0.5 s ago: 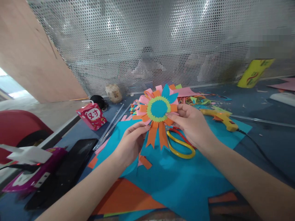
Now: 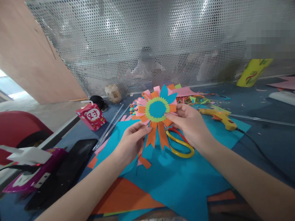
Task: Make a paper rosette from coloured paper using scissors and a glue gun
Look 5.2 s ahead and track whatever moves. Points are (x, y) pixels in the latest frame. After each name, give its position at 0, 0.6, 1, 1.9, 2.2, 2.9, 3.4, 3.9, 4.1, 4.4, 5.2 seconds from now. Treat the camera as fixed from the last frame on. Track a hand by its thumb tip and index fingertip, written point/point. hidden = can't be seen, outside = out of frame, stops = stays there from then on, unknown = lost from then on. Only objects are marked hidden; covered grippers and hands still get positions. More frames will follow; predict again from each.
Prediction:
multicoloured paper rosette: (157, 110) (157, 111) (157, 111) (155, 112) (154, 113) (154, 114) (153, 114) (153, 114) (154, 114) (168, 139) (165, 144)
left hand: (154, 128)/(149, 127) (157, 132)/(149, 130) (156, 131)/(149, 130) (154, 127)/(154, 120) (153, 127)/(154, 122) (153, 127)/(153, 121) (152, 127)/(152, 119) (153, 127)/(149, 119) (150, 126)/(146, 116) (143, 137)/(149, 128) (142, 139)/(146, 143)

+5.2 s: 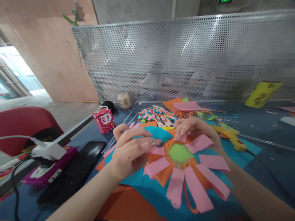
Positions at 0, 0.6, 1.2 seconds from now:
multicoloured paper rosette: (180, 155) (179, 153) (168, 127)
left hand: (156, 147)/(165, 150) (151, 146)/(164, 151) (158, 137)/(150, 118)
right hand: (193, 136)/(185, 134) (191, 135)/(185, 132) (174, 133)/(177, 122)

